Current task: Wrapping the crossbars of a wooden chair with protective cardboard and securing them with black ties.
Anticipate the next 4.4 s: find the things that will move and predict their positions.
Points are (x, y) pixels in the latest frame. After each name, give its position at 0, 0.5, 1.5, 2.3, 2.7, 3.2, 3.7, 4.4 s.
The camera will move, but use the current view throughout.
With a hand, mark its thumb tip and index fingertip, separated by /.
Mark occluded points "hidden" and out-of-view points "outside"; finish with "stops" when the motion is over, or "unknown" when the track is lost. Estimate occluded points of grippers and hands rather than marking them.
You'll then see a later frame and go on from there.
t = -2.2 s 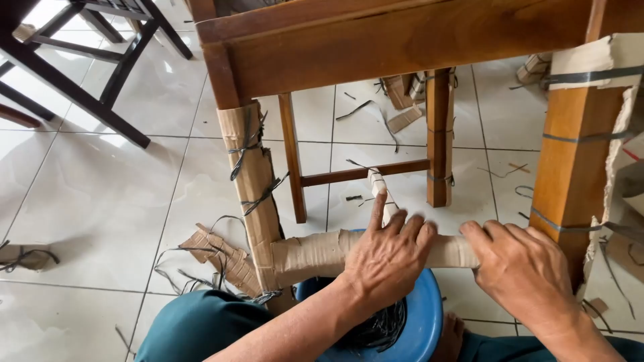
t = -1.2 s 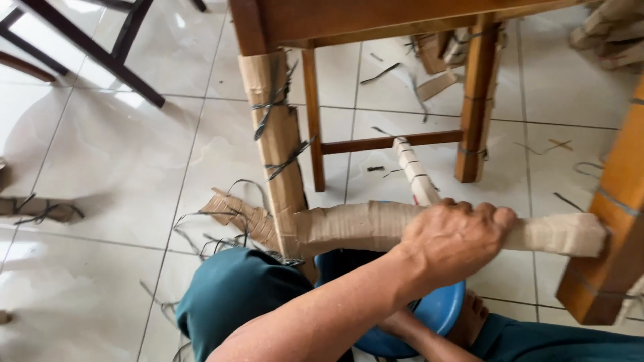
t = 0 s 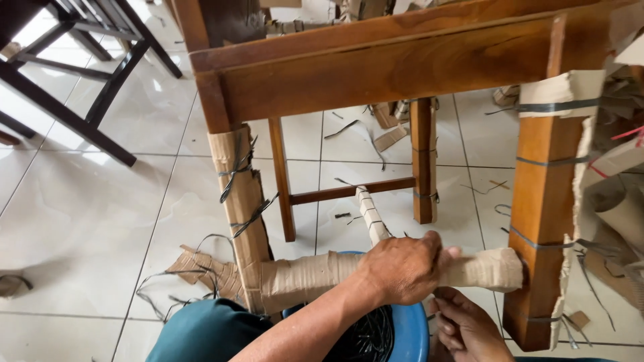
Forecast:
black tie strip: (435, 305) (449, 242) (484, 260) (471, 249) (470, 269) (466, 271) (466, 276) (497, 284)
left hand: (459, 250)/(430, 259) (454, 247)/(451, 254) (468, 254)/(464, 257) (483, 280)/(484, 279) (465, 257)/(457, 252) (466, 255)/(458, 253) (479, 253)/(474, 262) (474, 278)/(478, 282)
right hand: (439, 298)/(430, 294) (433, 284)/(433, 281) unknown

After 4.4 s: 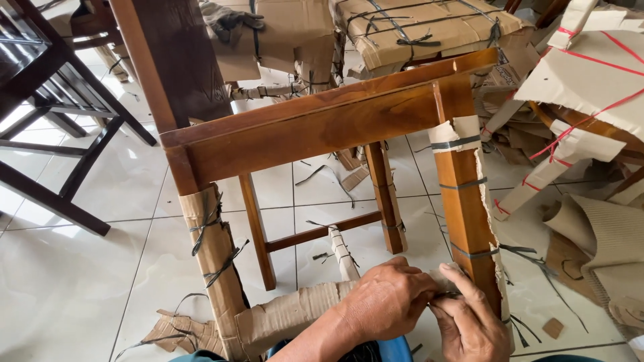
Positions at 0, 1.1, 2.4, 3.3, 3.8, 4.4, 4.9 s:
black tie strip: (443, 295) (430, 286) (425, 287) (425, 290) (425, 297) (441, 309) (432, 289)
left hand: (426, 293)/(430, 297) (418, 282)/(425, 259) (416, 276)/(409, 280) (413, 281)/(407, 289) (408, 284)/(415, 284) (426, 305)/(429, 305) (428, 296)/(428, 297)
right hand: (437, 299)/(434, 301) (428, 296)/(433, 279) (434, 285)/(430, 277) (440, 300)/(442, 299) (440, 325)/(438, 328) (468, 323)/(458, 329) (443, 297)/(431, 282)

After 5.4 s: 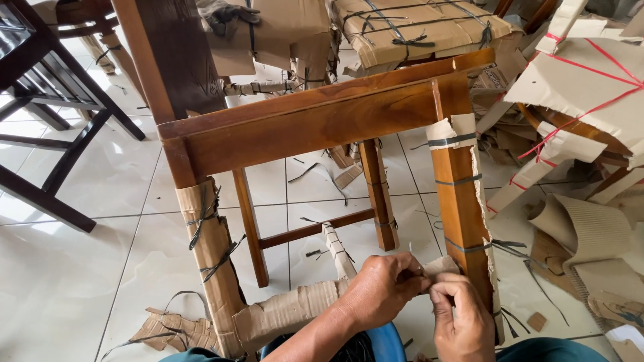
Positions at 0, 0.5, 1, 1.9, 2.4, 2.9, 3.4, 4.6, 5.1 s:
left hand: (426, 281)/(417, 286) (415, 275)/(412, 258) (408, 290)/(415, 249) (403, 281)/(411, 287) (412, 282)/(413, 283) (413, 286)/(416, 285) (417, 286)/(419, 284) (413, 289)/(416, 279) (410, 304)/(415, 290)
right hand: (437, 292)/(434, 291) (423, 286)/(426, 276) (430, 287)/(426, 281) (436, 290)/(426, 291) (433, 291)/(426, 293) (435, 289)/(427, 294) (433, 289)/(430, 297) (435, 291)/(431, 284) (436, 290)/(431, 292)

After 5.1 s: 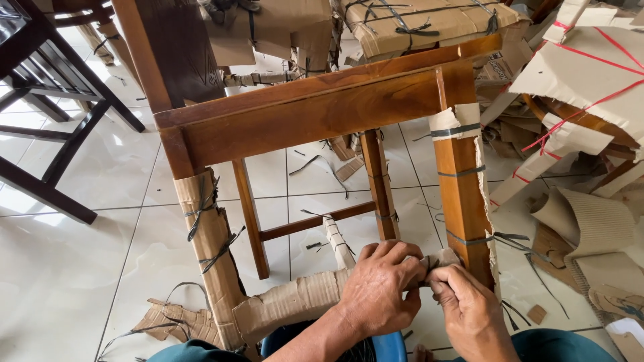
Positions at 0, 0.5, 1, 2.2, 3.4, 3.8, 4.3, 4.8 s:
left hand: (411, 295)/(416, 281) (407, 288)/(414, 273) (419, 286)/(417, 279) (413, 285)/(415, 284) (377, 291)/(367, 260) (330, 311)/(311, 276) (305, 310)/(297, 276) (244, 332)/(258, 299)
right hand: (437, 281)/(432, 284) (433, 280)/(429, 287) (433, 281)/(428, 286) (440, 283)/(439, 286) (399, 323)/(403, 322) (376, 357)/(377, 349) (361, 355)/(365, 351) (367, 343)/(370, 358)

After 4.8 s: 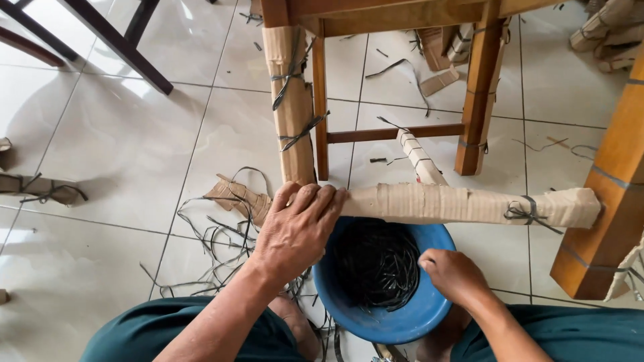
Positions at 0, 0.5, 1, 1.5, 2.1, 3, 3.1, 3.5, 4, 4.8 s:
black tie strip: hidden hidden (414, 258) (446, 263) (445, 263) (454, 255) (443, 238) (424, 252) (406, 248) (423, 248)
left hand: (321, 216)/(342, 188) (335, 200)/(345, 189) (398, 245)/(391, 240) (418, 299)/(427, 265) (432, 261)/(427, 286) (376, 234)/(386, 245) (390, 237)/(400, 240) (427, 260)/(425, 253) (389, 214)/(403, 231) (408, 245)/(394, 269)
right hand: (427, 261)/(425, 275) (400, 260)/(407, 269) (423, 244)/(414, 257) (451, 242)/(447, 261) (474, 228)/(466, 237) (503, 224)/(498, 231) (494, 226)/(485, 232) (441, 236)/(433, 251) (428, 244)/(402, 255) (449, 234)/(435, 241)

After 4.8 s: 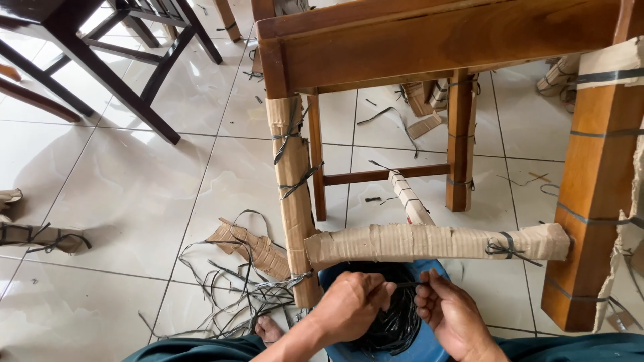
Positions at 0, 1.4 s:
black tie strip: (408, 285) (374, 260)
left hand: (391, 283)/(380, 308) (356, 230)/(346, 245)
right hand: (433, 270)/(420, 278) (404, 281)/(390, 293)

